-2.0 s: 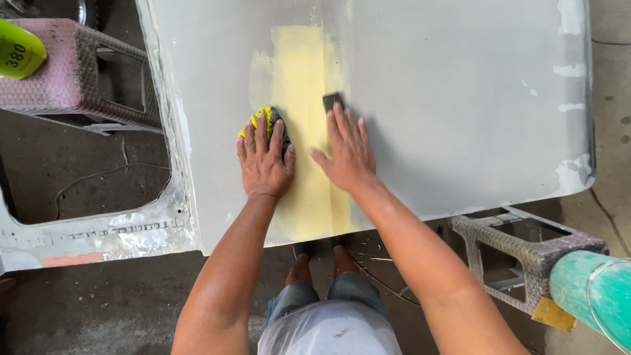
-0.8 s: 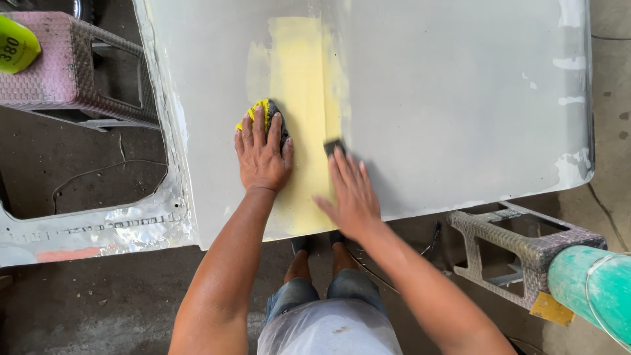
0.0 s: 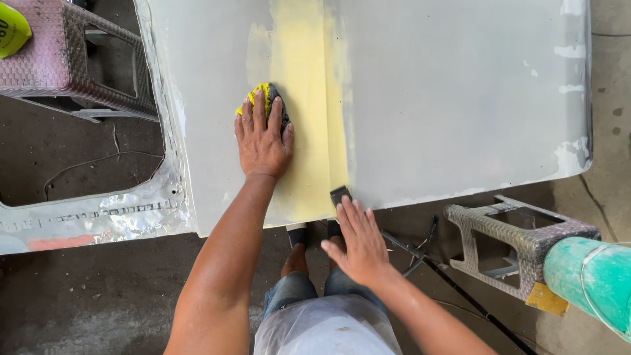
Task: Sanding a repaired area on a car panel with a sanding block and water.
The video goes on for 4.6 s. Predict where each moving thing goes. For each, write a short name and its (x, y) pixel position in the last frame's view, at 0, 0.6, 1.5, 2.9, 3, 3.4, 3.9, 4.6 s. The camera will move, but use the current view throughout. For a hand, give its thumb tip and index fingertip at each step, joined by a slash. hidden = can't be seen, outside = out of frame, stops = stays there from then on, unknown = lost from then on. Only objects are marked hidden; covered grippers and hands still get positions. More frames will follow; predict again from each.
black sanding block: (341, 196) (315, 194) (302, 155) (321, 151) (323, 193) (321, 149) (324, 154) (323, 187)
yellow and gray rag: (260, 102) (267, 170) (246, 159) (374, 130) stops
left hand: (288, 125)/(276, 97) (287, 196)/(278, 169) (261, 198)/(242, 175) (343, 196)/(324, 157) (347, 237)/(328, 197) (344, 195)/(324, 156) (353, 198)/(326, 159) (352, 230)/(326, 191)
right hand: (325, 244)/(342, 203) (311, 239)/(318, 199) (263, 178)/(246, 163) (359, 142)/(375, 115) (359, 144)/(376, 115) stops

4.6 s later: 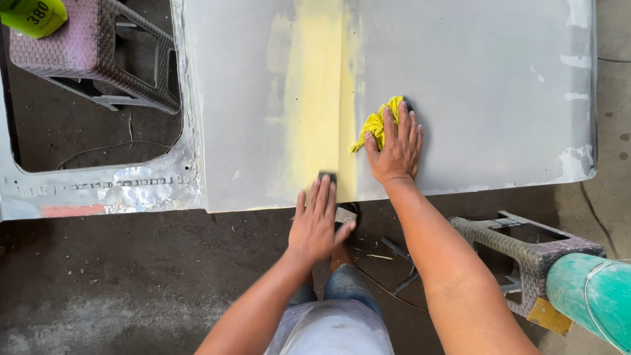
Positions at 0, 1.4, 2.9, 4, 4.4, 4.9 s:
black sanding block: (327, 178) (330, 182) (326, 153) (326, 170) (320, 117) (313, 110)
left hand: (354, 223)/(331, 183) (358, 229)/(332, 189) (351, 198)/(329, 160) (352, 213)/(328, 176) (346, 158)/(322, 124) (344, 156)/(316, 120)
right hand: (369, 135)/(387, 108) (360, 145)/(386, 109) (358, 144)/(384, 110) (361, 143)/(385, 110) (365, 143)/(386, 110) (369, 143)/(387, 111)

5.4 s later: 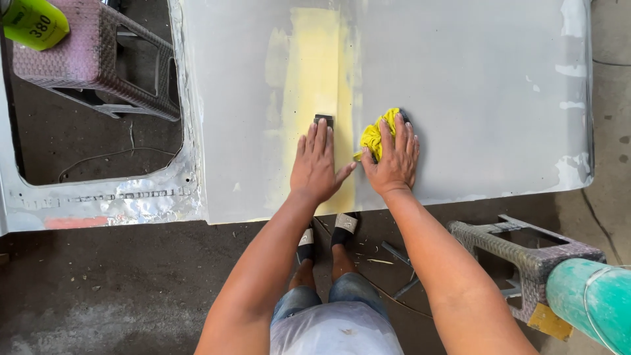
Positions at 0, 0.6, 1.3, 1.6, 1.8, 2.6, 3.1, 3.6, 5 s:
black sanding block: (323, 121) (328, 166) (330, 200) (324, 108) (324, 164) (313, 65) (318, 81) (323, 112) (328, 19)
yellow and gray rag: (381, 133) (383, 134) (382, 133) (385, 129) (375, 128) (370, 62) (373, 57) stops
left hand: (351, 167)/(325, 130) (349, 214)/(330, 173) (348, 249)/(331, 207) (350, 158)/(326, 121) (342, 204)/(325, 165) (333, 106)/(313, 71) (341, 126)/(319, 88) (345, 156)/(326, 115) (352, 70)/(330, 31)
right hand: (366, 151)/(383, 120) (368, 150)/(384, 120) (370, 151)/(386, 121) (377, 148)/(388, 120) (370, 145)/(375, 116) (370, 81)/(373, 49) (361, 75)/(375, 45) stops

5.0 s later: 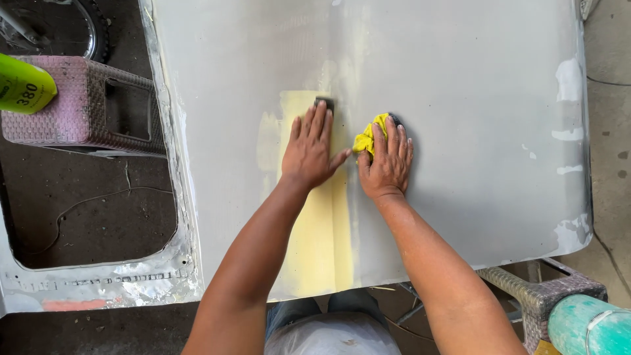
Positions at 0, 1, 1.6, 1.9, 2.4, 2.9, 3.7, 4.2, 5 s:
black sanding block: (324, 104) (319, 163) (310, 156) (302, 142) (307, 110) (315, 110) (320, 204) (324, 148) (309, 204)
left hand: (350, 154)/(327, 112) (340, 210)/(319, 169) (330, 203)/(309, 162) (329, 187)/(303, 148) (333, 159)/(307, 119) (338, 162)/(317, 121) (339, 255)/(321, 211) (343, 198)/(324, 154) (323, 252)/(309, 209)

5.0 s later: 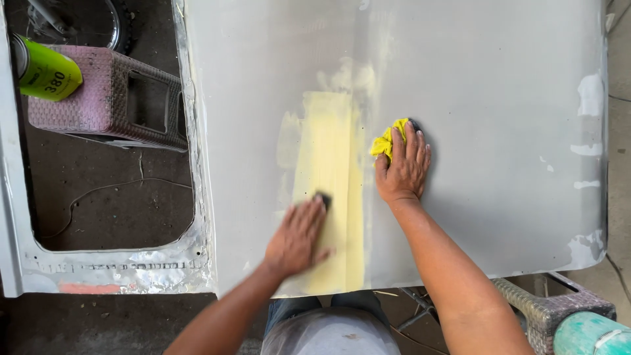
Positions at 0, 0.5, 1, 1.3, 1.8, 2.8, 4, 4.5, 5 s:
black sanding block: (322, 200) (302, 186) (312, 104) (313, 142) (316, 169) (326, 80) (297, 185) (309, 119) (326, 153)
yellow and gray rag: (391, 140) (391, 140) (391, 140) (391, 140) (390, 140) (390, 141) (311, 103) (376, 177) (375, 177)
left hand: (334, 248)/(322, 205) (326, 227)/(303, 187) (339, 152)/(313, 111) (337, 186)/(313, 147) (339, 209)/(315, 168) (355, 126)/(327, 86) (321, 224)/(298, 192) (333, 162)/(309, 123) (350, 197)/(326, 157)
right hand: (381, 156)/(395, 129) (381, 156)/(394, 129) (381, 158)/(395, 130) (380, 158)/(394, 130) (379, 157)/(394, 130) (379, 159)/(394, 130) (316, 127)/(307, 97) (377, 196)/(375, 169) (375, 196)/(375, 167)

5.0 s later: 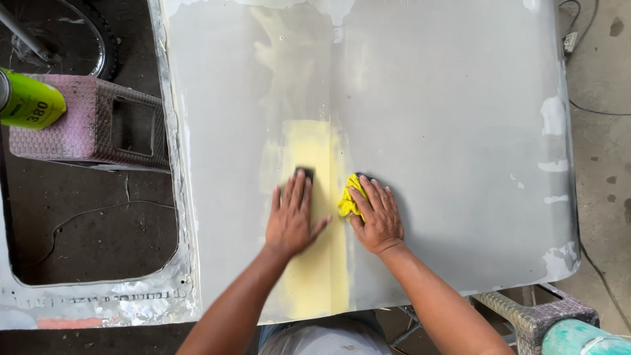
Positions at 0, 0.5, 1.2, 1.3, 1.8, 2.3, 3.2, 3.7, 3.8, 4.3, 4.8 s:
black sanding block: (305, 175) (306, 180) (307, 188) (309, 183) (297, 175) (270, 234) (281, 201) (272, 192) (275, 183) (285, 194) (288, 150)
yellow and gray rag: (353, 196) (352, 195) (352, 194) (353, 195) (352, 192) (285, 138) (355, 192) stops
left hand: (329, 218)/(305, 179) (332, 225)/(307, 186) (332, 233)/(307, 195) (332, 227)/(309, 188) (322, 217)/(297, 180) (299, 269)/(272, 241) (307, 245)/(281, 209) (301, 236)/(274, 199) (304, 225)/(277, 187) (313, 242)/(286, 202) (316, 194)/(289, 155)
right hand: (354, 215)/(352, 188) (354, 214)/(352, 187) (354, 213)/(352, 186) (353, 213)/(353, 187) (350, 210)/(352, 181) (290, 162)/(279, 133) (351, 208)/(357, 184) stops

